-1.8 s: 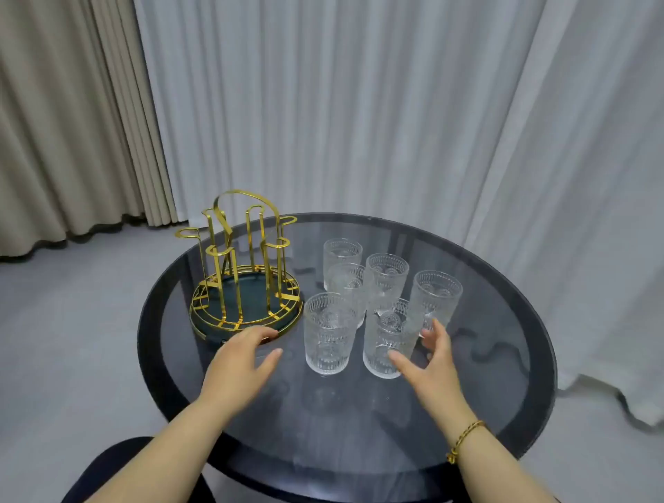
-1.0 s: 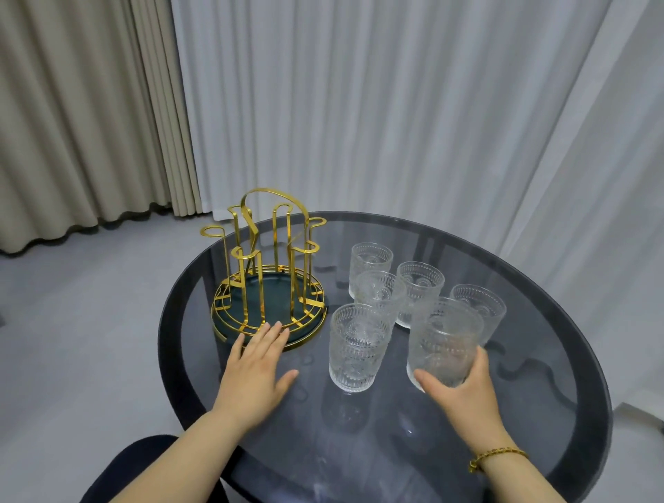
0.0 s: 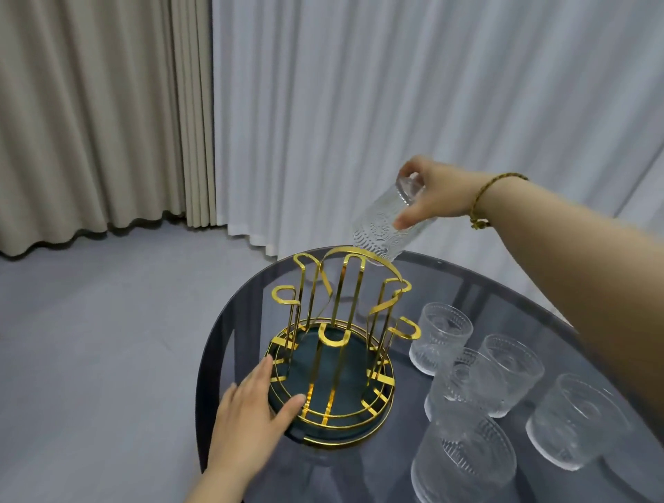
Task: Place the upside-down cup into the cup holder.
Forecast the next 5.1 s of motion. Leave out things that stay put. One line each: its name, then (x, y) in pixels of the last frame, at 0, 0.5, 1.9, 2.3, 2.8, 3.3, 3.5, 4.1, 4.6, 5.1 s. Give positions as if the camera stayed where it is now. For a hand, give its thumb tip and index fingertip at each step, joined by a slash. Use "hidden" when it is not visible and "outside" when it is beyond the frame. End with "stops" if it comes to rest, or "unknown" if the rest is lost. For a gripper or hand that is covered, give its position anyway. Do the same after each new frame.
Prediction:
clear ribbed glass cup: (392, 221) (345, 272) (349, 283) stops
clear ribbed glass cup: (462, 459) (462, 459) (462, 459) (453, 457) (480, 447) (511, 293) (464, 264) (407, 283) (392, 311) (393, 309)
left hand: (301, 384)/(267, 342) (303, 387)/(267, 342) (350, 464)/(330, 400) (353, 472)/(334, 404) (342, 459)/(327, 403) (310, 411)/(289, 368) (313, 410)/(292, 366) stops
right hand: (387, 223)/(395, 177) (341, 275)/(331, 233) (534, 443)/(571, 427) outside/(467, 439) (462, 500)/(497, 432) (516, 306)/(536, 257) (465, 267)/(482, 214) (403, 282)/(394, 233) (386, 310)/(381, 264) (387, 308)/(383, 260)

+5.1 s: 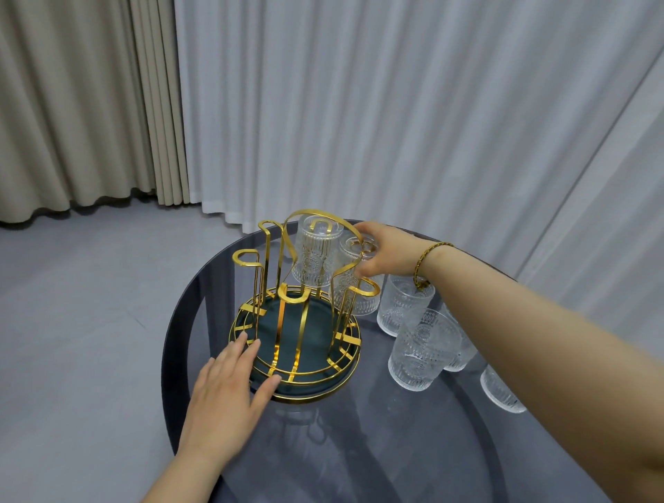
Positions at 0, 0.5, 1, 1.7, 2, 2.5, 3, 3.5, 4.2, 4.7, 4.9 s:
clear ribbed glass cup: (423, 351) (423, 351) (422, 349) (441, 333) (460, 284) (390, 274) (357, 313) (358, 317) (362, 320) stops
clear ribbed glass cup: (504, 387) (504, 387) (504, 387) (504, 387) (504, 387) (504, 387) (504, 387) (504, 387) (504, 387) (525, 368) (526, 366)
left hand: (279, 367)/(257, 328) (293, 396)/(274, 347) (297, 409)/(288, 354) (295, 401)/(286, 352) (275, 375)/(247, 333) (280, 367)/(239, 327) (277, 366)/(240, 328) (279, 370)/(242, 328) (399, 455)/(382, 396) stops
right hand: (351, 272)/(349, 226) (442, 319)/(466, 279) (393, 377)/(440, 350) (418, 361)/(457, 323) (459, 297)/(492, 253) (395, 271)/(380, 213) (352, 312)/(355, 257) (349, 316)/(354, 265) (534, 406)/(589, 382) (490, 383)/(537, 373) (493, 385)/(532, 368)

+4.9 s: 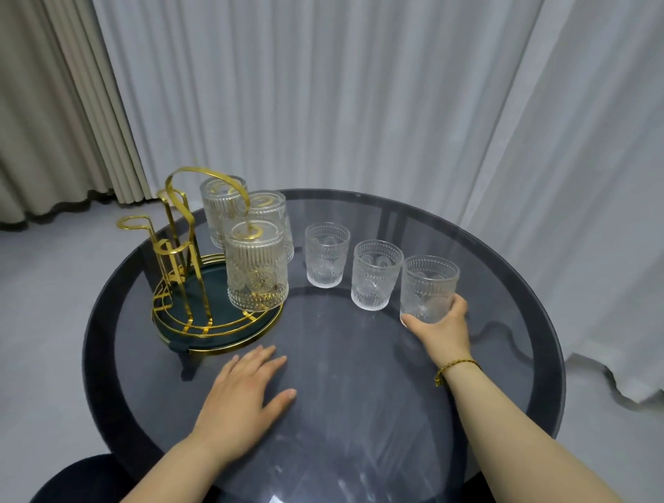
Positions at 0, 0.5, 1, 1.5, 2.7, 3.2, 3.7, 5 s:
clear ribbed glass cup: (427, 291) (361, 180) (170, 179) (173, 257) (181, 277) stops
clear ribbed glass cup: (376, 275) (376, 275) (376, 275) (376, 275) (376, 275) (376, 275) (374, 272) (328, 196)
left hand: (297, 378)/(289, 338) (178, 342)/(166, 308) (181, 336)/(156, 299) (153, 337)/(151, 300) (139, 355)/(148, 327) (290, 365)/(294, 344) (306, 360)/(300, 331) (168, 377)/(176, 362)
right hand: (400, 313)/(439, 293) (349, 218)/(387, 172) (196, 193)/(163, 117) (165, 262)/(146, 202) (182, 270)/(172, 202) (382, 310)/(403, 282) (351, 295)/(406, 267) (329, 235)/(358, 182)

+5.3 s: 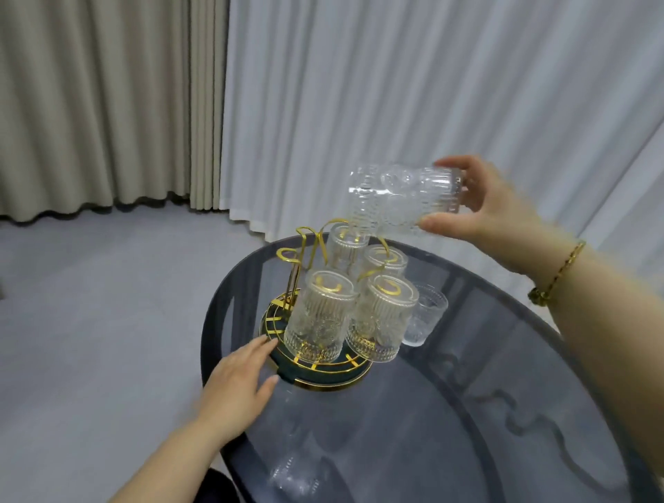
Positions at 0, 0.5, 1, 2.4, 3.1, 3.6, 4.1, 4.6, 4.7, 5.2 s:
clear ribbed glass cup: (406, 198) (297, 212) (276, 262) (280, 279) stops
clear ribbed glass cup: (423, 314) (423, 314) (423, 314) (423, 314) (414, 309) (452, 285) (391, 192) (312, 185) (305, 196) (306, 210)
left hand: (280, 367)/(277, 327) (277, 362)/(277, 325) (275, 365)/(277, 329) (387, 427)/(390, 392) (382, 449)/(374, 420) (387, 424)/(382, 392) (277, 383)/(271, 343) (279, 371)/(275, 326) stops
right hand: (412, 223)/(430, 167) (298, 211)/(298, 159) (275, 267)/(274, 212) (450, 320)/(464, 291) (395, 325)/(434, 314) (434, 314)/(464, 285) (397, 229)/(421, 174) (308, 188)/(304, 145) (299, 196)/(296, 155) (298, 212)/(299, 169)

